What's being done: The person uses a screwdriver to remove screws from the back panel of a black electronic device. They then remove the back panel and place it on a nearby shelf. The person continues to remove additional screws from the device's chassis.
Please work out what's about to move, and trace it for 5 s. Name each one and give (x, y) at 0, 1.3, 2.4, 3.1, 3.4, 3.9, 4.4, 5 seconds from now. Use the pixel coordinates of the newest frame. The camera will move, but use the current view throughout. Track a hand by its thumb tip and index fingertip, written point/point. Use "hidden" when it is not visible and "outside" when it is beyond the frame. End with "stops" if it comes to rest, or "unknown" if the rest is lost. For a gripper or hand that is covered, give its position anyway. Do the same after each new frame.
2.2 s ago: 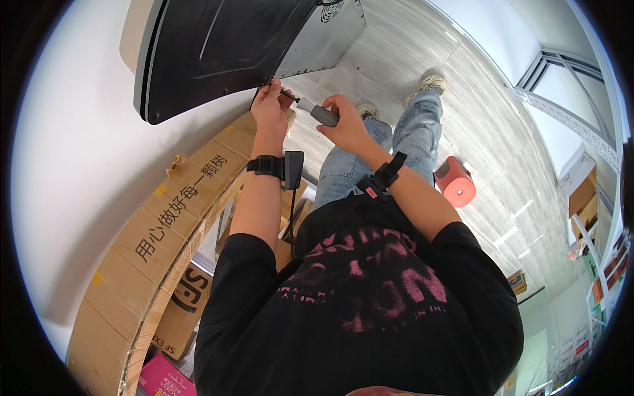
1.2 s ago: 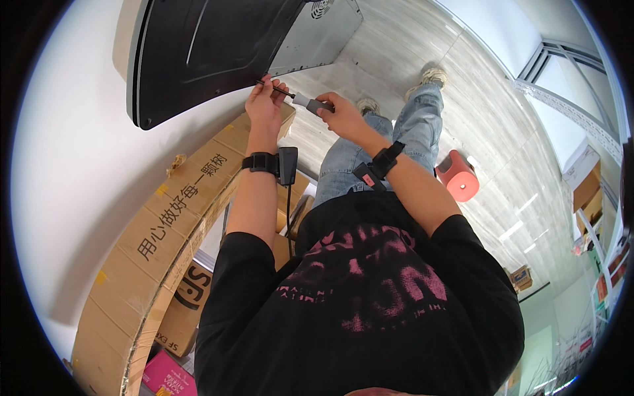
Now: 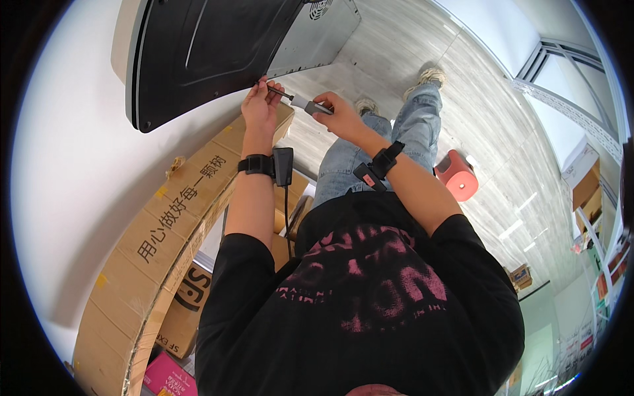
grey-handled screwdriver: (306, 104) (307, 104) (307, 105) (309, 106) (310, 105) (333, 101) (519, 28) (567, 32)
small metal screw: hidden hidden hidden hidden (254, 83) (272, 76) outside hidden
right hand: (314, 116)/(316, 104) (316, 118)/(320, 103) (317, 121)/(318, 102) (320, 119)/(320, 103) (322, 118)/(323, 103) (348, 110)/(345, 98) (531, 45)/(524, 36) (572, 43)/(567, 40)

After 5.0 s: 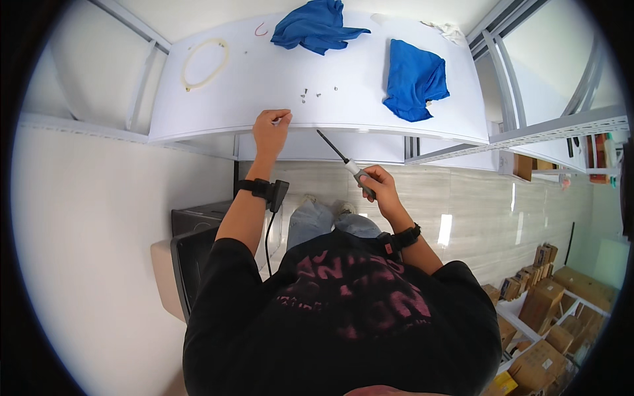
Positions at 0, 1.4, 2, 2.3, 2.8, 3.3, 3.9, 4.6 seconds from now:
grey-handled screwdriver: (357, 171) (270, 280) (259, 310) stops
left hand: (289, 115)/(288, 112) (240, 282)/(242, 274) (228, 304)/(229, 298) stops
right hand: (362, 177)/(361, 175) (276, 281)/(277, 277) (265, 309)/(266, 309) (263, 310)/(264, 311) (261, 310)/(262, 310) (261, 312)/(261, 310) (261, 319)/(257, 308) (263, 315)/(260, 305)

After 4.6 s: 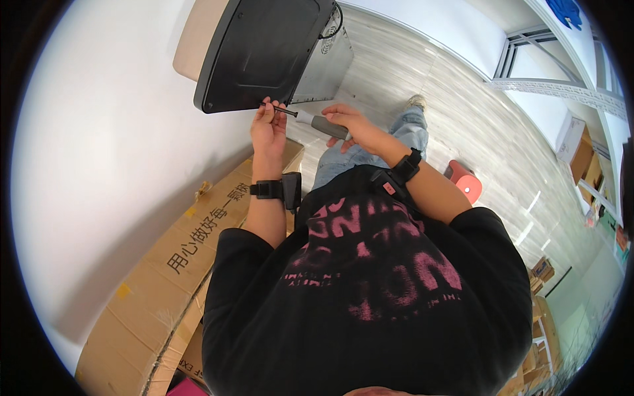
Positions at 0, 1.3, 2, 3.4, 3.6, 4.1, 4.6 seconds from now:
grey-handled screwdriver: (313, 120) (316, 119) (322, 119) (507, 7) (512, 6) (518, 2) outside
small metal screw: hidden (263, 103) (259, 105) outside outside outside hidden
left hand: (267, 103)/(267, 99) (266, 106)/(269, 99) (259, 109)/(270, 100) outside outside outside (284, 23)/(280, 18)
right hand: (326, 126)/(323, 115) (327, 137)/(327, 116) (335, 136)/(333, 116) (515, 22)/(510, 12) (520, 19)/(515, 11) (523, 15)/(520, 8) outside

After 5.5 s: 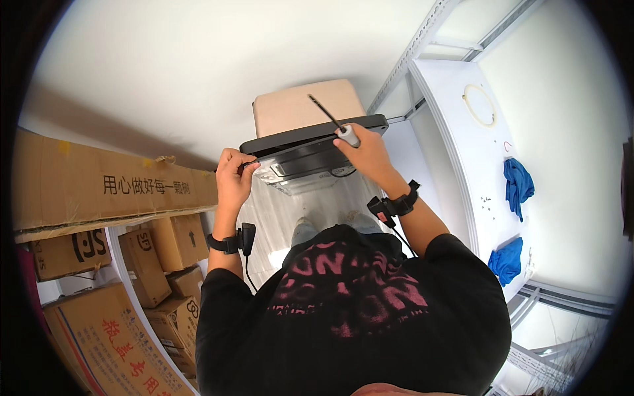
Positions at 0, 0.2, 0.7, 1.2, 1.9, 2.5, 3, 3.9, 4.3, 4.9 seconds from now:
grey-handled screwdriver: (347, 135) (347, 140) (377, 136) (409, 148) (543, 124) (511, 151) (502, 160) (518, 156) (420, 197) (364, 200)
black back panel: (305, 158) (304, 163) (312, 166) (326, 169) (468, 125) (475, 113) (471, 116) (477, 120) (477, 120) hidden
left hand: (257, 163)/(252, 159) (258, 168)/(253, 163) (260, 177)/(255, 170) (263, 176)/(256, 170) (415, 119)/(414, 106) (438, 92)/(438, 91) (438, 99)/(432, 93) (426, 139)/(426, 131) (361, 206)/(363, 202) (353, 178)/(358, 178)
right hand: (337, 142)/(341, 131) (340, 148)/(342, 136) (369, 143)/(375, 132) (397, 153)/(406, 144) (532, 120)/(532, 121) (507, 149)/(507, 146) (497, 159)/(498, 157) (510, 156)/(512, 149) (417, 210)/(422, 194) (364, 212)/(369, 198)

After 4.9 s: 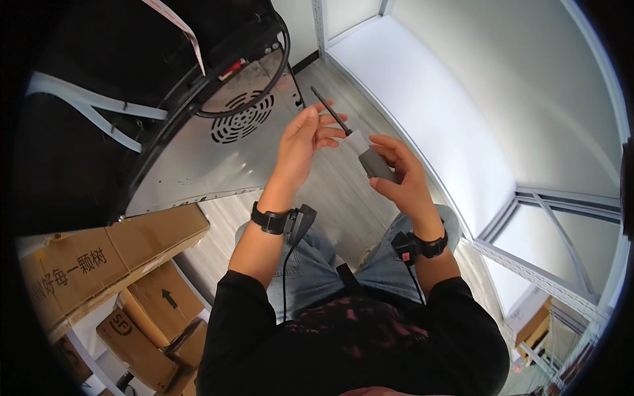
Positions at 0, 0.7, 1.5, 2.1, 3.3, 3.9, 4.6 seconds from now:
grey-handled screwdriver: (363, 149) (351, 146) (352, 144) (352, 145) (353, 144) (350, 144) (346, 142)
left hand: (314, 108)/(331, 104) (282, 88)/(300, 75) (286, 83)/(300, 67) (298, 83)/(305, 65) (300, 85)/(309, 66) (298, 82)/(307, 66) (299, 79)/(305, 70)
right hand: (375, 177)/(374, 139) (369, 182)/(375, 149) (366, 178)/(372, 152) (361, 181)/(391, 157) (361, 177)/(393, 159) (363, 178)/(382, 154) (350, 174)/(361, 138)

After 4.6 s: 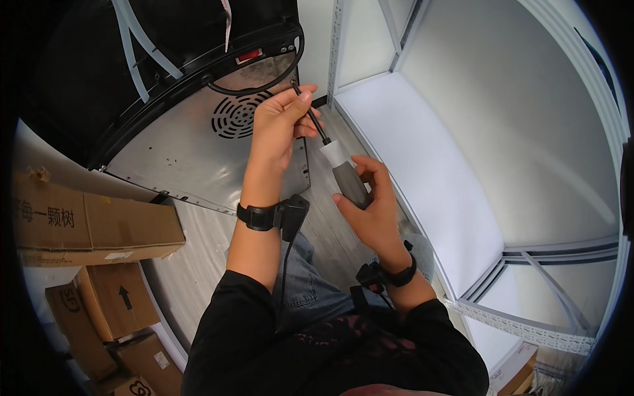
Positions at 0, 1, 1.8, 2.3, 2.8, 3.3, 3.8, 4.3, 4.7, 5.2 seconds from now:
grey-handled screwdriver: (340, 162) (341, 172) (417, 221) (406, 242) (411, 212) (357, 191) (336, 192) (329, 187) stops
small metal screw: (293, 84) (293, 91) (422, 176) (411, 181) (425, 189) stops
left hand: (307, 93)/(314, 90) (290, 91)/(314, 91) (420, 170)/(420, 173) (410, 182)/(411, 180) (402, 166)/(403, 167) (313, 123)/(327, 121) (302, 140)/(310, 137) (297, 139)/(305, 137) stops
right hand: (338, 196)/(354, 160) (349, 203)/(351, 169) (417, 228)/(418, 223) (406, 248)/(407, 246) (413, 227)/(414, 217) (373, 214)/(367, 185) (348, 212)/(343, 190) (342, 205)/(334, 186) (343, 206)/(335, 186) (337, 206)/(332, 185)

